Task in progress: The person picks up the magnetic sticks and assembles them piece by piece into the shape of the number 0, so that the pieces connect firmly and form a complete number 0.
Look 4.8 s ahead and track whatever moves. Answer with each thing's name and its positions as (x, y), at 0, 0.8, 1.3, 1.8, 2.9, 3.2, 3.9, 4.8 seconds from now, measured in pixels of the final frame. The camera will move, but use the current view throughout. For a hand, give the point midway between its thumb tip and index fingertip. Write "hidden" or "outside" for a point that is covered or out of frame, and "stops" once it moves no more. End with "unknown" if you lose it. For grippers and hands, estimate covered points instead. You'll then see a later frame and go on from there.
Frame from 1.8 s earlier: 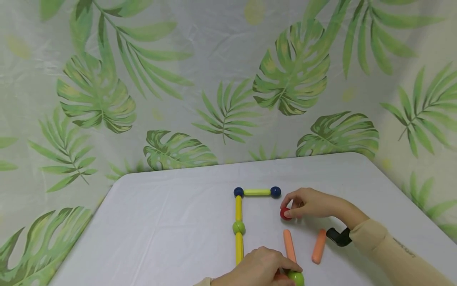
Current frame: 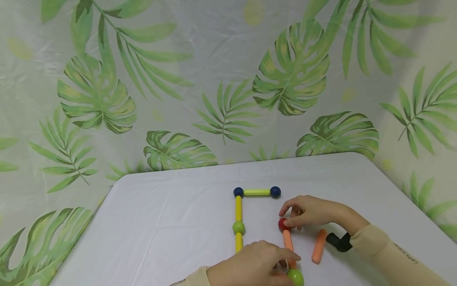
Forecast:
orange magnetic stick: (319, 246) (319, 246) (318, 246) (318, 247) (311, 222) (303, 217) (291, 208) (279, 204)
left hand: (296, 269) (263, 191) (256, 189) (253, 190) stops
right hand: (284, 220) (323, 222) (324, 230) (325, 237) (314, 221) (305, 215) (293, 207) (281, 202)

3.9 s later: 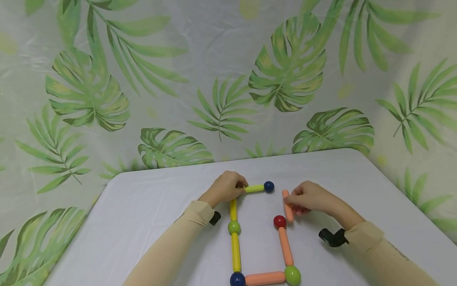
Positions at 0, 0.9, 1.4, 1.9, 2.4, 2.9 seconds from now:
orange magnetic stick: (288, 206) (276, 201) (274, 203) stops
left hand: (249, 189) (249, 189) (250, 188) (247, 186) (241, 213) (240, 223)
right hand: (290, 204) (278, 200) (276, 201) (278, 203) (279, 213) (277, 218)

